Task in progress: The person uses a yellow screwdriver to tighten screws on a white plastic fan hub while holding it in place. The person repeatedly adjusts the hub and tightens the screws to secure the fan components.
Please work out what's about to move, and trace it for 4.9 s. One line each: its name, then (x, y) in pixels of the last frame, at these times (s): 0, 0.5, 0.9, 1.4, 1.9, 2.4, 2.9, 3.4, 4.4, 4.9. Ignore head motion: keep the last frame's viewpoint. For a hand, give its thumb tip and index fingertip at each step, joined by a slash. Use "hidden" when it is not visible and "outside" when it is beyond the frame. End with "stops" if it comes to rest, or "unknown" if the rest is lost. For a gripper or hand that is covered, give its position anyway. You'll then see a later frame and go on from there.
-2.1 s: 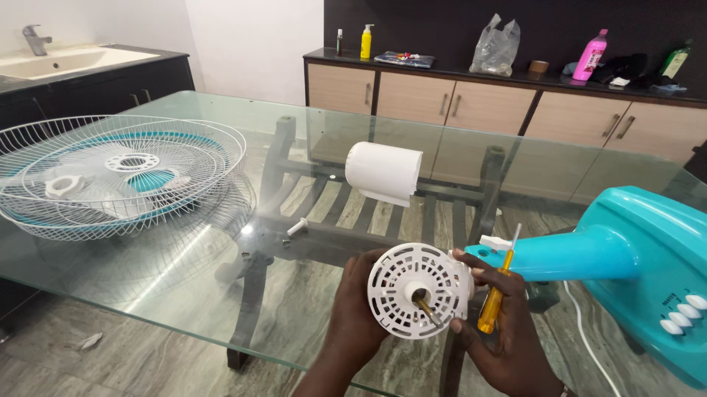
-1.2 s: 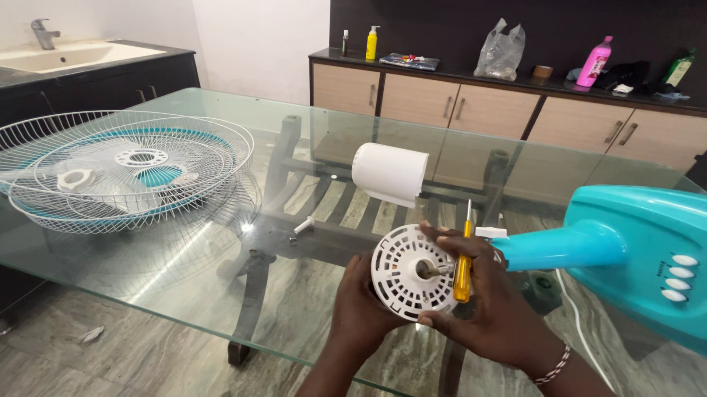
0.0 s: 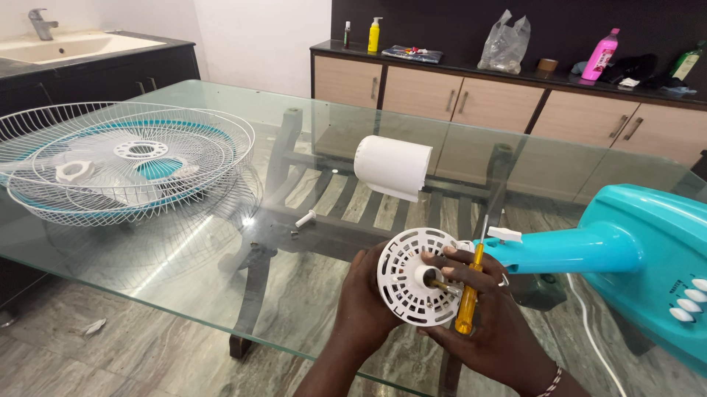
yellow screwdriver: (471, 289) (471, 289) (503, 257) (535, 187) (462, 216) (460, 224) (449, 213) (462, 216) (443, 199) (436, 187)
white plastic fan hub with motor: (424, 276) (424, 276) (424, 270) (417, 256) (410, 248) (410, 247) (412, 246) (408, 241) (406, 238) (405, 233)
teal fan base and stand: (634, 253) (633, 253) (630, 248) (625, 233) (618, 232) (619, 232) (626, 232) (622, 226) (616, 223) (611, 218)
left hand: (425, 308)/(401, 247) (425, 307)/(401, 247) (433, 309)/(401, 246) (432, 306)/(394, 255) (427, 298)/(392, 249) (428, 297)/(393, 247) (428, 296)/(394, 244) (427, 292)/(399, 245) (427, 288)/(403, 243) (428, 279)/(394, 243)
right hand: (421, 328)/(445, 273) (420, 332)/(444, 272) (462, 288)/(483, 231) (533, 181)/(500, 183) (451, 213)/(442, 228) (442, 227)/(441, 226) (428, 228)/(467, 212) (440, 227)/(465, 215) (424, 204)/(456, 188) (420, 197)/(448, 181)

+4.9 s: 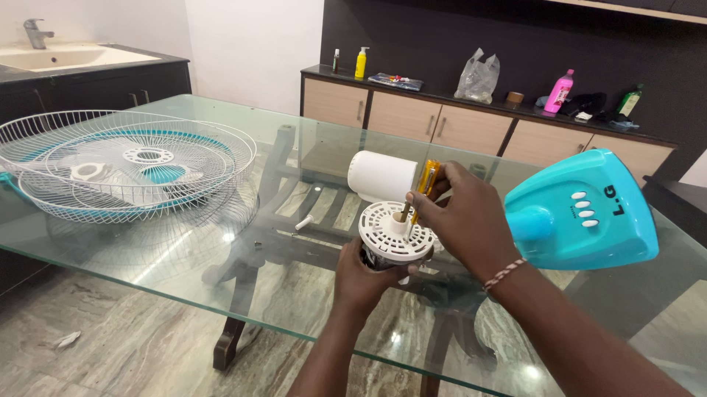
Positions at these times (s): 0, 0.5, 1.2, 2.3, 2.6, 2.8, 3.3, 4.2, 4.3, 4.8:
yellow screwdriver: (423, 190) (411, 189) (413, 178) (437, 163) (452, 197) (439, 228) (434, 256) (444, 255) (454, 237) (441, 178)
left hand: (415, 269)/(386, 241) (418, 263)/(393, 220) (418, 252)/(404, 226) (414, 251)/(392, 228) (416, 262)/(393, 227) (413, 256)/(389, 225) (412, 255)/(387, 223) (416, 257)/(388, 224) (418, 257)/(388, 225) (419, 262)/(390, 226)
right hand: (410, 197)/(432, 185) (401, 201)/(420, 178) (402, 189)/(404, 140) (423, 181)/(437, 125) (435, 220)/(437, 177) (417, 253)/(425, 203) (425, 263)/(420, 233) (429, 266)/(429, 232) (446, 249)/(440, 225) (454, 157)/(443, 153)

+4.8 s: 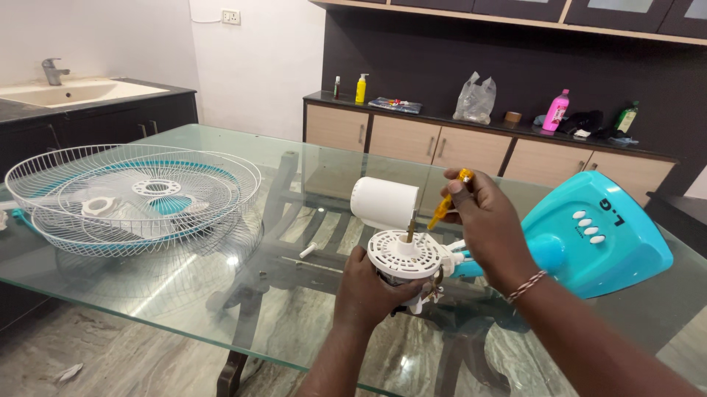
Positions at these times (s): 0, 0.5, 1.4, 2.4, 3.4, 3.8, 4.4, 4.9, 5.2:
yellow screwdriver: (445, 204) (448, 237) (449, 220) (431, 216) (424, 211) (420, 213) (416, 212) (448, 213) hidden
teal fan base and stand: (570, 245) (564, 242) (561, 235) (560, 238) (564, 231) (565, 231) (566, 232) (563, 239) (569, 243)
left hand: (426, 288)/(395, 251) (427, 281)/(379, 237) stops
right hand: (457, 183)/(446, 179) (434, 241)/(437, 231) (454, 195)/(440, 207) (428, 196)/(425, 204) (418, 188)/(420, 175) (413, 192)/(417, 177) (409, 188)/(412, 181) (467, 181)/(457, 177) (434, 231)/(437, 232)

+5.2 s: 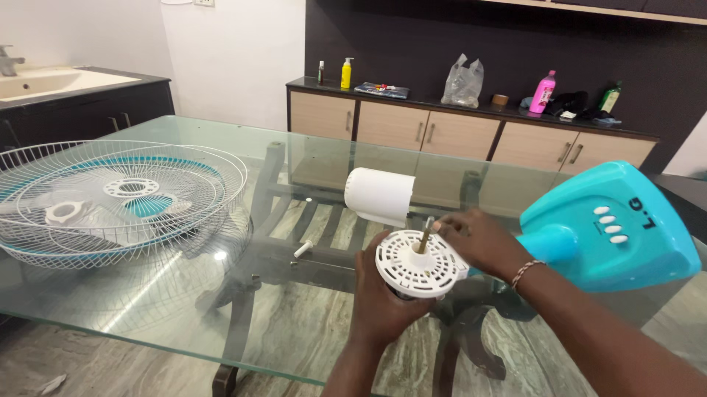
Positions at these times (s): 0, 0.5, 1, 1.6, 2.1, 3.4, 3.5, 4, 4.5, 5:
white plastic fan hub with motor: (418, 264) (416, 269) (422, 273) (430, 269) (427, 268) (436, 273) (436, 272) (430, 276) stops
teal fan base and stand: (581, 236) (579, 232) (565, 225) (520, 208) (521, 208) (521, 217) stops
left hand: (439, 296)/(386, 233) (377, 304)/(366, 252) (380, 213)/(383, 197) (414, 231)/(412, 223) (408, 232)/(411, 225) (404, 246)/(410, 247) (406, 247)/(416, 244) (401, 249)/(406, 247) stops
right hand: (437, 227)/(439, 226) (430, 238)/(456, 256) (426, 240)/(453, 255) (444, 257)/(466, 267) (450, 261)/(467, 282) (451, 265)/(466, 286) (450, 266)/(464, 285) (445, 261)/(460, 284) (442, 258)/(455, 279) (447, 263)/(457, 279)

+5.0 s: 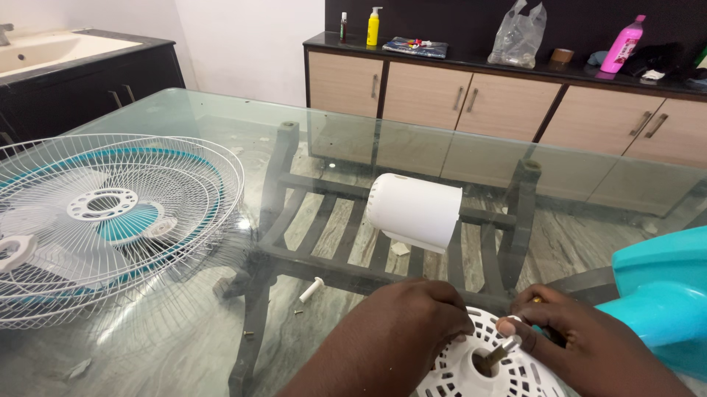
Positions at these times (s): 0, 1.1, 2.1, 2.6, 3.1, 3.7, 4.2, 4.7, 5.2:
yellow screwdriver: (537, 301) (539, 302) (535, 303) (536, 299) (534, 298) (536, 300) (545, 295) (555, 290) (603, 348)
white plastic fan hub with motor: (486, 362) (486, 364) (484, 363) (483, 360) (481, 361) (481, 365) (480, 368) (484, 377) outside
teal fan base and stand: (663, 300) (664, 302) (661, 301) (667, 300) (673, 303) (693, 309) (704, 312) outside outside
left hand: (454, 345)/(466, 338) (462, 349)/(461, 336) (462, 343)/(457, 329) (460, 354)/(469, 345) (465, 348)/(465, 341) (463, 350)/(464, 337) (462, 343)/(461, 336) (462, 358)/(463, 350) (482, 377)/(477, 368)
right hand: (511, 328)/(521, 342) (501, 326)/(510, 342) (501, 327)/(513, 342) (503, 325)/(513, 341) (503, 325)/(511, 339) (505, 328)/(510, 333) (505, 323)/(512, 332) (547, 297)/(528, 287) (587, 343)/(583, 327)

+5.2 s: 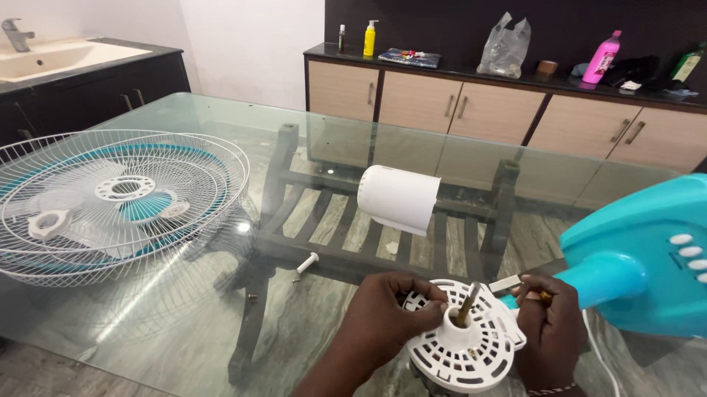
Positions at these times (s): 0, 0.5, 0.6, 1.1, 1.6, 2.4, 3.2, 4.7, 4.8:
yellow screwdriver: (545, 296) (508, 276) (505, 274) (507, 280) (506, 285) hidden (466, 312) stops
white plastic fan hub with motor: (460, 334) (435, 320) (434, 320) (439, 310) (433, 316) (431, 319) (427, 315) (427, 309) (427, 309)
teal fan base and stand: (638, 265) (652, 292) (644, 280) (647, 274) (642, 290) (645, 300) (644, 302) (635, 294) (636, 293)
left hand: (444, 312)/(441, 307) (432, 305)/(438, 290) (435, 315)/(442, 300) (430, 310)/(431, 297) (429, 311)/(425, 279) (425, 305)/(425, 274) stops
right hand: (532, 292)/(530, 281) (503, 276)/(499, 262) (501, 276)/(496, 261) (497, 277)/(495, 265) (496, 283)/(492, 271) (442, 312)/(444, 294) (432, 313)/(437, 300) (433, 305)/(440, 307) (433, 304)/(443, 306)

